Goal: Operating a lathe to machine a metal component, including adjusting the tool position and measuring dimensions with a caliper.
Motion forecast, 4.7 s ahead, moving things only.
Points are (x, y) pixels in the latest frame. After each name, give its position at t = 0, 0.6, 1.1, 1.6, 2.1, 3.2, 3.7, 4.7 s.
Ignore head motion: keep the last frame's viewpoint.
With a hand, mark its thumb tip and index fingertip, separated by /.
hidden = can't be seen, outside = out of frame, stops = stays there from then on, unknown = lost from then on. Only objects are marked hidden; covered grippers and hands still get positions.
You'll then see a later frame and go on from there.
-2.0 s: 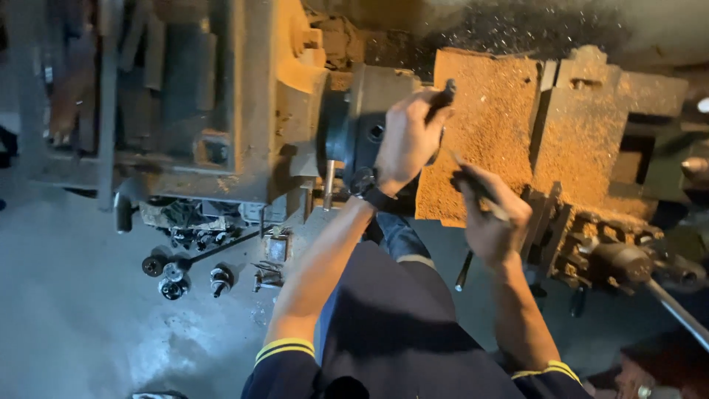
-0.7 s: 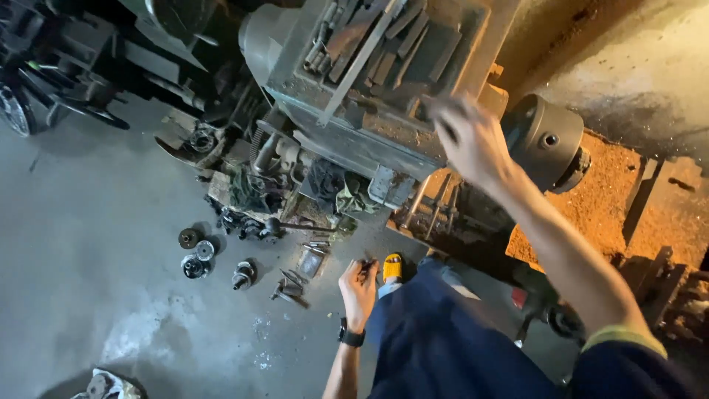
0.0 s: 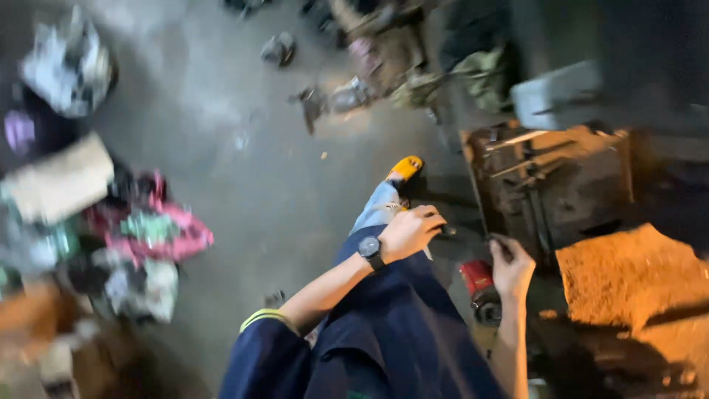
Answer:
black-handled screwdriver: (435, 226) (327, 201) (312, 201) (299, 202) (299, 182) (505, 276) outside outside
slim straight metal tool: (485, 222) (368, 158) (320, 87) hidden hidden hidden hidden hidden
thin hooked metal rod: hidden hidden hidden hidden (317, 73) (557, 359) (635, 393) outside
left hand: (441, 228)/(441, 225) (329, 202)/(328, 203) (307, 195)/(303, 198) (304, 201)/(300, 202) (299, 187)/(302, 187) (517, 284)/(520, 279) outside outside
right hand: (491, 242)/(493, 239) (362, 155)/(365, 155) (318, 83)/(320, 83) (317, 86)/(318, 86) (313, 70)/(318, 67) (551, 349)/(554, 343) (644, 371)/(639, 357) outside

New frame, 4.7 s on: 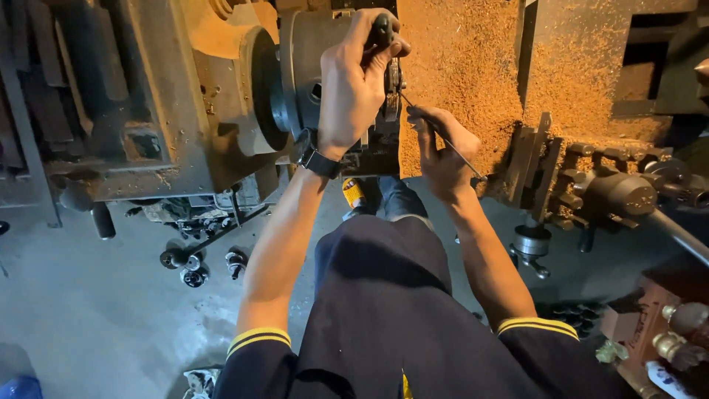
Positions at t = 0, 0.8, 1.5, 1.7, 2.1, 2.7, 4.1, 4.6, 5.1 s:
black-handled screwdriver: (382, 33) (380, 28) (382, 30) (382, 31) (385, 30) (386, 27) (344, 230) (240, 265) (139, 134)
thin hooked metal rod: (441, 135) (422, 142) (424, 144) (460, 102) (448, 91) (448, 66) (418, 200) (332, 244) (424, 254)
left hand: (395, 39)/(397, 32) (393, 35)/(392, 31) (396, 36)/(396, 26) (398, 41)/(397, 29) (405, 48)/(391, 35) (404, 40)/(383, 39) (370, 241)/(357, 234) (254, 259)/(251, 249) (141, 137)/(145, 146)
right hand: (419, 119)/(416, 109) (403, 113)/(396, 100) (408, 119)/(401, 107) (444, 113)/(442, 124) (405, 83)/(404, 82) (425, 82)/(406, 51) (410, 199)/(411, 199) (321, 245)/(319, 240) (414, 248)/(410, 240)

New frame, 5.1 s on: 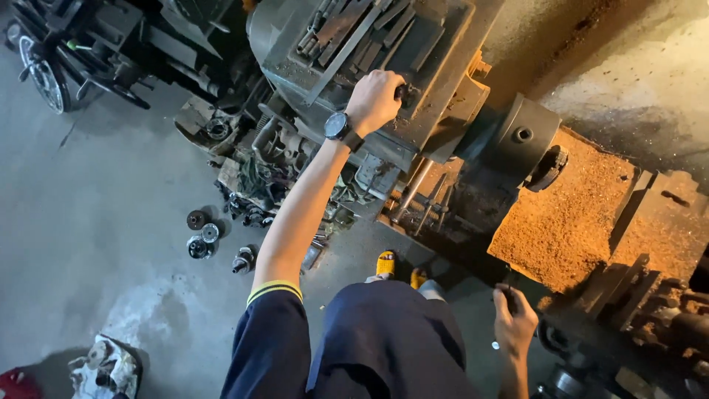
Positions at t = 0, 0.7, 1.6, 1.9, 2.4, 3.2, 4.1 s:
black-handled screwdriver: (401, 92) (347, 278) (295, 386) outside (374, 310) (548, 350) (644, 233)
thin hooked metal rod: (505, 301) (455, 292) (309, 271) hidden hidden hidden hidden
round lathe chuck: (517, 141) hidden hidden hidden hidden (518, 144) (541, 128)
left hand: (398, 95)/(397, 100) (359, 282)/(352, 280) outside outside (374, 306)/(377, 304) (536, 83)/(511, 98) (522, 162)/(525, 141)
right hand: (500, 291)/(497, 285) (446, 287)/(442, 284) (308, 275)/(310, 271) (315, 301)/(319, 300) (377, 314)/(371, 313) (538, 353)/(535, 341) (635, 220)/(631, 220)

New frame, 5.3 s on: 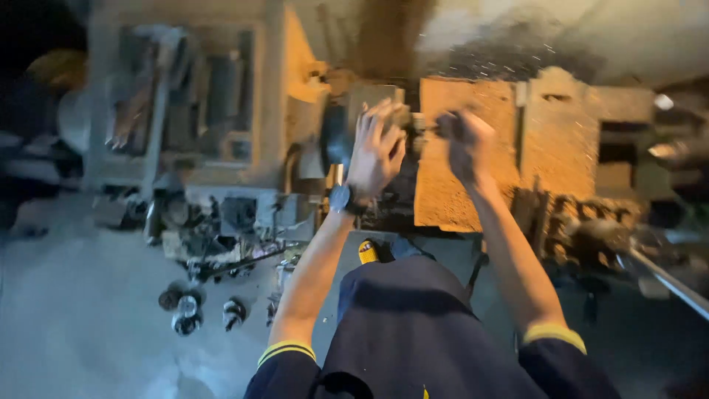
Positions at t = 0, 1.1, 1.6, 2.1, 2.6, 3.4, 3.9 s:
black-handled screwdriver: (452, 124) (464, 242) (492, 289) (486, 214) (466, 152) (479, 176) (470, 243)
round lathe chuck: (371, 124) (373, 126) (368, 128) (369, 139) (375, 138) (372, 133) (372, 133)
left hand: (399, 140)/(399, 136) (353, 89)/(345, 79) (350, 80)/(347, 97) (348, 191)/(337, 174) (406, 144)/(408, 143) (383, 154)/(383, 155) (221, 157)/(232, 140)
right hand: (449, 116)/(445, 128) (467, 237)/(455, 241) (487, 283)/(472, 285) (480, 205)/(465, 207) (460, 147)/(450, 148) (459, 166)/(446, 167) (466, 237)/(452, 240)

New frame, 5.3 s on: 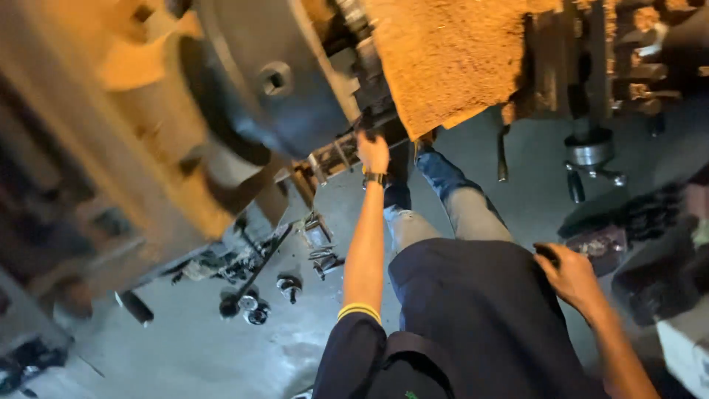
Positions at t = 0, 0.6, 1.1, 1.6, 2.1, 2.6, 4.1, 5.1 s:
metal wrench: (363, 124) (361, 141) (439, 107) (395, 61) (390, 59) (401, 62) (404, 72) (408, 70)
left hand: (377, 135)/(367, 131) (385, 165)/(380, 169) (428, 201)/(410, 183) (301, 117)/(305, 103) (266, 39)/(265, 21) (270, 63)/(269, 43) (264, 263)/(271, 272) (363, 255)/(368, 255)
right hand: (532, 254)/(536, 243) (461, 204)/(458, 194) (445, 128)/(436, 107) (416, 93)/(397, 65) (413, 100)/(394, 68) (409, 81)/(403, 52) (416, 99)/(407, 74) (424, 98)/(417, 71)

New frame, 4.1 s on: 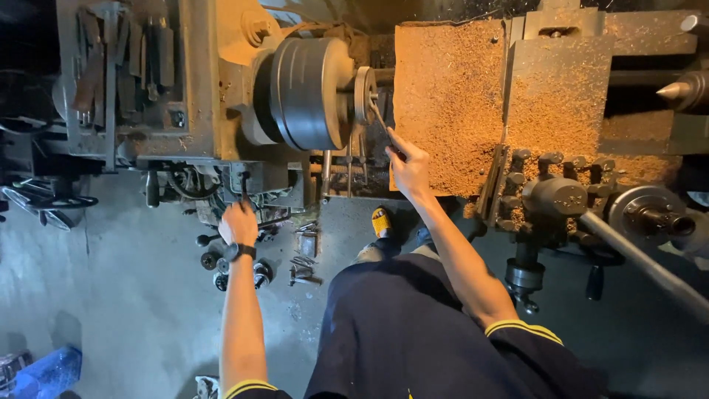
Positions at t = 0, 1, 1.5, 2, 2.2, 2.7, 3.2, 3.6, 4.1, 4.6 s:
round metal clutch workpiece: (366, 96) (366, 96) (366, 96) (366, 96) (366, 96) (364, 98) (366, 96) (419, 113) (343, 189) (309, 227)
metal wrench: (385, 127) (387, 127) (381, 185) hidden hidden hidden hidden hidden hidden hidden
small metal nut: (374, 98) (374, 98) hidden hidden hidden (375, 96) (399, 95) (397, 99) (393, 104) (370, 95)
left hand: (244, 202)/(244, 213) (315, 251)/(321, 256) (290, 285)/(294, 291) (283, 282)/(288, 287) (305, 245)/(308, 247) (364, 135)/(362, 137) (361, 98)/(365, 98) (434, 119)/(400, 104) (352, 203)/(331, 179) (315, 236)/(300, 221)
right hand: (387, 148)/(386, 129) (391, 150)/(392, 130) (376, 200)/(382, 196) (350, 205)/(350, 202) (361, 196)/(362, 198) (372, 93)/(375, 101) (398, 93)/(399, 87) (444, 104)/(433, 106) (401, 99)/(400, 94) (365, 105)/(374, 85)

